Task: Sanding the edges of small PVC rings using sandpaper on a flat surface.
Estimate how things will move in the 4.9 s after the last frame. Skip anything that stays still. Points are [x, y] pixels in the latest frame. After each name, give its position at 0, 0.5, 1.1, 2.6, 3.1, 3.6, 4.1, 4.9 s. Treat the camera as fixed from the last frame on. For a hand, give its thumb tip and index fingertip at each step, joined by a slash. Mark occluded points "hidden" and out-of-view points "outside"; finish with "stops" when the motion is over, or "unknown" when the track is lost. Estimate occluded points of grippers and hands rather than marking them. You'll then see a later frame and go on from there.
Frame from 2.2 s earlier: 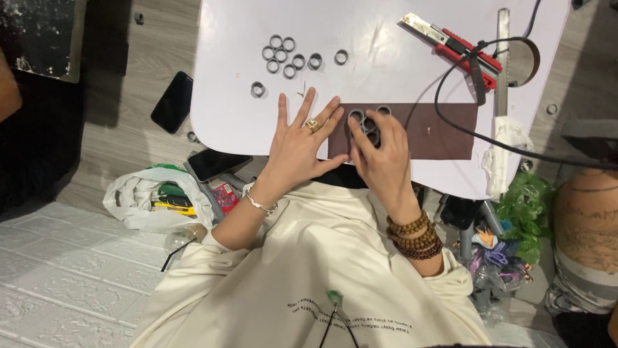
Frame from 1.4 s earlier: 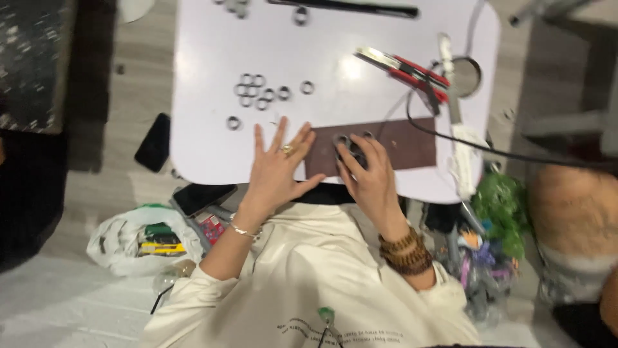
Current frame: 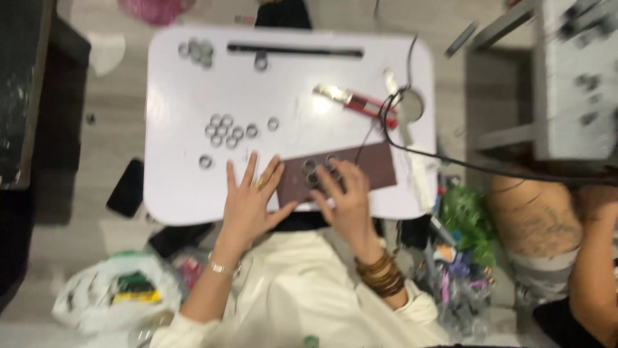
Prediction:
left hand: [296, 207]/[283, 164] [301, 201]/[287, 161] [303, 192]/[290, 159] [299, 194]/[287, 159] stops
right hand: [313, 191]/[318, 169] [320, 186]/[320, 167] [321, 181]/[326, 158] [309, 184]/[305, 164] [310, 189]/[312, 166] [318, 188]/[312, 173] [311, 184]/[303, 164] [311, 193]/[300, 172]

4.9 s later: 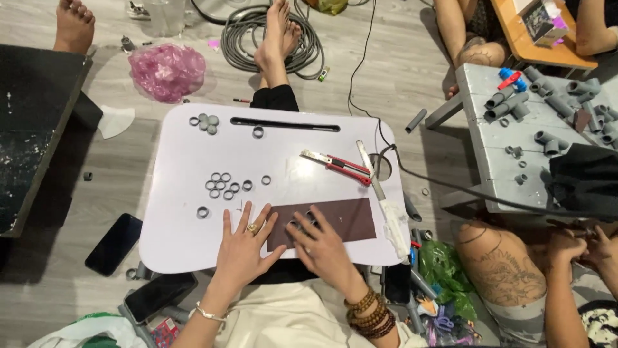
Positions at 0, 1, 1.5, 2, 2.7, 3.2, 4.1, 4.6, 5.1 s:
flower-shaped cluster of grey PVC rings: [304, 225] [299, 228] [308, 226] [310, 229] [318, 229] [303, 229] [310, 229] [311, 233] [306, 235]
right hand: [297, 244]/[287, 225] [292, 246]/[284, 229] [297, 236]/[290, 221] [296, 242]/[294, 227] [304, 238]/[302, 223] [287, 240]/[285, 223] [315, 250]/[297, 240] [303, 250]/[297, 230] [297, 255]/[292, 233]

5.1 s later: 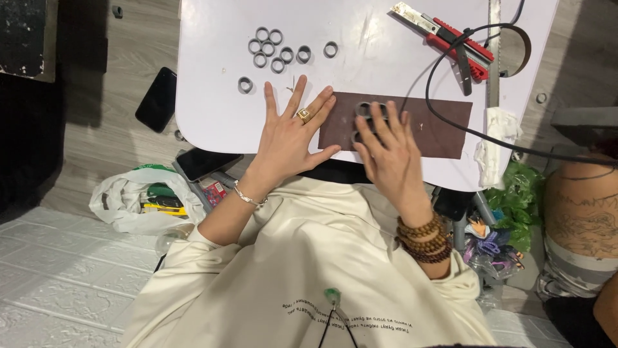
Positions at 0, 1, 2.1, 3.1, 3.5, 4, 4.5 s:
flower-shaped cluster of grey PVC rings: [373, 123] [378, 127] [378, 121] [375, 119] [407, 118] [398, 112] [399, 110]
left hand: [341, 146]/[335, 97] [339, 148]/[333, 97] [337, 148]/[329, 99] [338, 150]/[337, 96] [355, 144]/[358, 93] [351, 140]/[355, 89] [352, 139]/[351, 87]
right hand: [356, 144]/[356, 116] [366, 144]/[371, 116] [393, 123]/[391, 102] [359, 141]/[373, 109] [390, 134]/[409, 107] [384, 130]/[406, 103] [385, 129]/[406, 102]

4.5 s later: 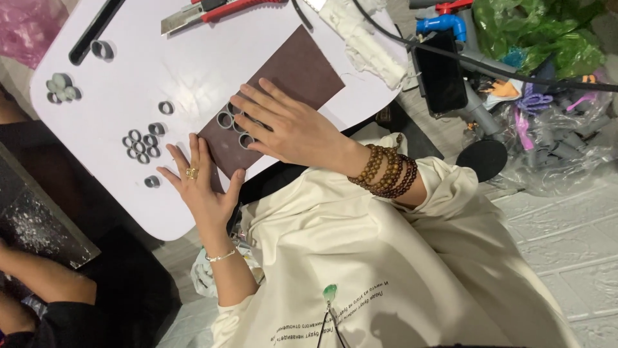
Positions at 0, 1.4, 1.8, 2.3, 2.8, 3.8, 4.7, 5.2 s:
flower-shaped cluster of grey PVC rings: [241, 123] [236, 129] [241, 133] [249, 137] [261, 128] [241, 142] [236, 140] [248, 130]
left hand: [247, 166]/[203, 136] [246, 171]/[201, 140] [247, 173]/[206, 145] [250, 173]/[213, 143] [251, 171]/[214, 141] [251, 171]/[212, 139] stops
right hand: [249, 144]/[235, 115] [248, 151]/[227, 120] [256, 150]/[230, 128] [273, 144]/[239, 144] [289, 133]/[250, 134] [269, 148]/[231, 150] [266, 143]/[226, 146] [280, 136]/[238, 135]

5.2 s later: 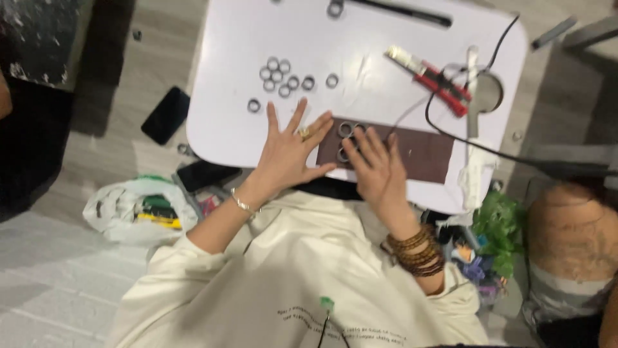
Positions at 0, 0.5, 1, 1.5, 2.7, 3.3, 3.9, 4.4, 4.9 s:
flower-shaped cluster of grey PVC rings: [353, 143] [375, 150] [359, 145] [353, 147] [369, 150] [354, 144] [372, 150] stops
right hand: [359, 166]/[344, 139] [378, 170]/[364, 145] [360, 170]/[349, 144] [357, 167]/[343, 145] [368, 169]/[359, 143] [355, 166]/[343, 141] [395, 141]/[401, 120] [559, 126]/outside [453, 148]/[473, 123]

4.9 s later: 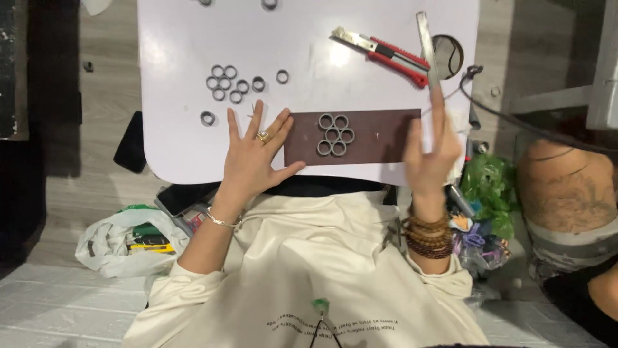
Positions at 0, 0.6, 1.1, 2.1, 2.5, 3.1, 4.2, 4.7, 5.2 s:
right hand: [417, 120]/[432, 90] [331, 153]/[323, 136] [359, 140]/[360, 125] [349, 141]/[346, 134] [345, 152]/[341, 138] [351, 129]/[345, 122] [333, 147]/[340, 121] [332, 145]/[340, 118] [324, 145]/[332, 118]

